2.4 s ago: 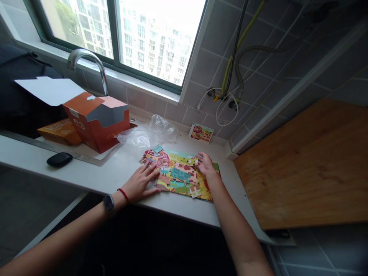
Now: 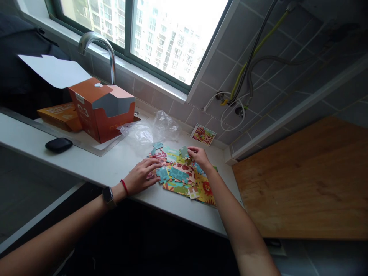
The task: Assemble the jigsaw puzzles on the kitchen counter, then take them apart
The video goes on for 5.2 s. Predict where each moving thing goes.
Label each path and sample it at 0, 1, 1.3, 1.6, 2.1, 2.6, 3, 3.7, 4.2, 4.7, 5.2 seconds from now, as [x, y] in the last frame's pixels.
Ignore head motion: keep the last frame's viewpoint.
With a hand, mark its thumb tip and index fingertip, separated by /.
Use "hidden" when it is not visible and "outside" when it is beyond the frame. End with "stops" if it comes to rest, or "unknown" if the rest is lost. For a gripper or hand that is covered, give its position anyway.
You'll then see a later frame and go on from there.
teal-backed puzzle pieces: [185, 153] [181, 153] [195, 162] [211, 162] [224, 166] stops
cow-print puzzle pieces: hidden hidden hidden hidden [194, 174] [194, 174] [194, 174] [194, 173] [191, 175] [199, 167] [195, 183]
left hand: [160, 178]/[163, 167] [178, 159]/[185, 150] [195, 166]/[201, 159] [192, 170]/[198, 161] [184, 165]/[189, 158] [187, 166]/[187, 164] [189, 176]/[197, 164] [186, 180]/[198, 162] [184, 173]/[193, 170] [198, 172]/[193, 171] [187, 185]/[196, 177]
right hand: [186, 151]/[185, 150] [179, 153]/[181, 152] [199, 154]/[195, 158] [213, 161]/[214, 157] [223, 166]/[226, 162] [192, 184]/[192, 164] [191, 181]/[192, 166] [194, 178]/[193, 165] [195, 179]/[195, 170] [200, 170]/[197, 168] [199, 193]/[192, 186]

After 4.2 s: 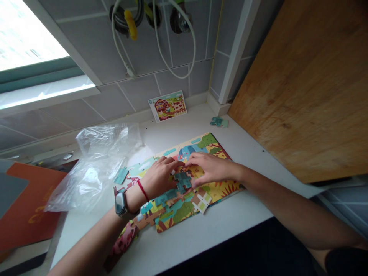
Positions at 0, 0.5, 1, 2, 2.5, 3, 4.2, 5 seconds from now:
cow-print puzzle pieces: [183, 180] [184, 166] [193, 188] [196, 176] [190, 178] [179, 184] [221, 121] [222, 122]
teal and pink puzzle pieces: [165, 198] [165, 198] [165, 198] [165, 198] [165, 198] [165, 198] [165, 198] [175, 205]
left hand: [175, 181]/[184, 167] [186, 176]/[182, 174] [186, 196]/[191, 175] [188, 191]/[185, 179] [173, 197]/[184, 175] [160, 184]/[171, 172] [169, 205]/[175, 180] [164, 200]/[168, 188]
right hand: [190, 183]/[184, 169] [187, 170]/[182, 168] [205, 201]/[192, 198] [197, 186]/[191, 172] [193, 184]/[191, 173] [179, 197]/[172, 179] [222, 118]/[226, 114] [183, 202]/[171, 190]

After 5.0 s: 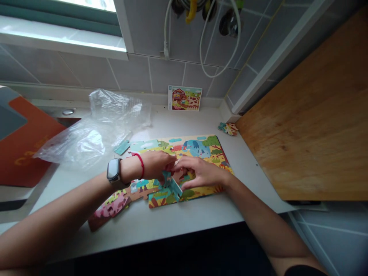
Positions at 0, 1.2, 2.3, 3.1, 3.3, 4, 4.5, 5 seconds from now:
green and teal puzzle pieces: hidden [161, 154] [164, 151] [171, 149] [178, 142] [191, 132] [186, 135] [188, 132]
teal and pink puzzle pieces: [174, 186] [181, 207] stops
left hand: [161, 181]/[168, 171] [156, 161]/[163, 148] [156, 162]/[162, 140] [165, 155]/[162, 150] [172, 147]/[172, 137] [169, 133]/[167, 127] [177, 141]/[177, 130] [171, 136]/[171, 126]
right hand: [181, 186]/[172, 173] [173, 183]/[162, 145] [169, 155]/[165, 144] [166, 155]/[168, 145] [172, 147]/[174, 145] [191, 135]/[193, 136] [184, 137]/[187, 136] [195, 133]/[197, 134]

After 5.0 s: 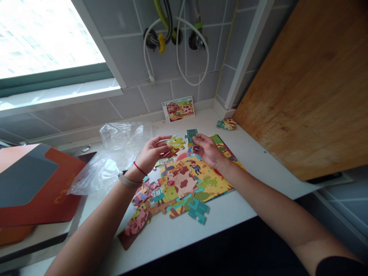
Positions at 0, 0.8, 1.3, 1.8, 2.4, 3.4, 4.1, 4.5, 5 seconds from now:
green and teal puzzle pieces: [185, 140] [183, 147] [228, 120] [232, 121] stops
teal and pink puzzle pieces: [198, 210] [198, 210] [198, 210] [197, 208] [204, 212] [186, 184] [188, 182] [189, 182] [177, 152]
left hand: [173, 147]/[171, 138] [187, 154]/[179, 132] [189, 209]/[191, 192] [187, 217]/[192, 195] [195, 220]/[201, 197] [187, 189]/[188, 170] [185, 186]/[184, 174] [186, 188]/[187, 178] [180, 155]/[174, 149]
right hand: [193, 138]/[196, 138] [185, 149]/[183, 142] [227, 117]/[232, 117] [224, 122]/[230, 112] [206, 134]/[204, 131] [189, 156]/[186, 155] [189, 157]/[185, 156] [189, 157]/[185, 155] [187, 154]/[186, 160]

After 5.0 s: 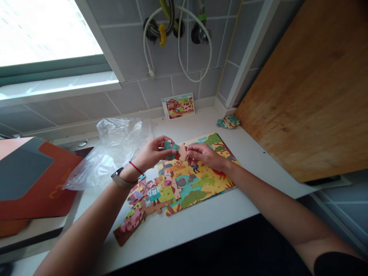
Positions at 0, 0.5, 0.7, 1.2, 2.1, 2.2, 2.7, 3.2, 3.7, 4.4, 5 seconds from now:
teal and pink puzzle pieces: [175, 150] [178, 147] [178, 147] [183, 156] [184, 149] [183, 152] [183, 156] [187, 159] [186, 160] [189, 160] [200, 170]
left hand: [178, 153]/[173, 147] [178, 147]/[175, 143] [178, 146]/[176, 142] [182, 154]/[181, 148] [184, 149]/[188, 145] [182, 154]/[184, 146] [170, 199]/[172, 166] [167, 193]/[173, 168] [170, 202]/[173, 193] [174, 202]/[175, 183] [182, 211]/[185, 186]
right hand: [186, 152]/[184, 158] [189, 145]/[192, 152] [190, 145]/[194, 152] [190, 152]/[190, 158] [185, 150]/[188, 151] [184, 152]/[189, 154] [183, 153]/[188, 156] [186, 155]/[190, 157] [186, 156]/[189, 157] [188, 156]/[191, 156] [201, 162]/[202, 164]

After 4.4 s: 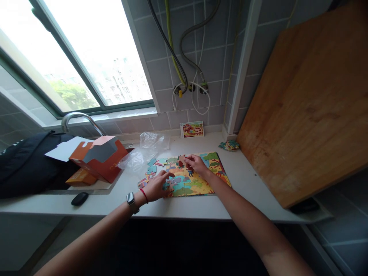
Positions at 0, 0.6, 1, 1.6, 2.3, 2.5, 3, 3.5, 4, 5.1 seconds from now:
teal and pink puzzle pieces: [183, 161] [188, 167] [179, 187] [179, 187] [179, 186] [179, 185] [178, 186] [179, 186] [178, 186] [186, 178]
barn-print puzzle pieces: hidden [149, 181] [149, 181] [149, 181] [151, 181] [151, 182] [152, 182] [151, 179] [150, 168] [170, 174]
left hand: [169, 190]/[173, 178] [172, 196]/[178, 179] [176, 184]/[175, 166] [190, 193]/[192, 172] [168, 203]/[169, 204] [153, 200]/[160, 180] [145, 202]/[157, 175] [146, 195]/[151, 180] [147, 179]/[142, 177] [171, 183]/[167, 174]
right hand: [182, 159]/[187, 162] [188, 162]/[192, 167] [175, 183]/[181, 184] [180, 180]/[178, 179] [178, 183]/[182, 180] [179, 183]/[183, 179] [178, 184]/[183, 180] [178, 184]/[181, 178] [178, 185]/[181, 180] [187, 177]/[191, 176]

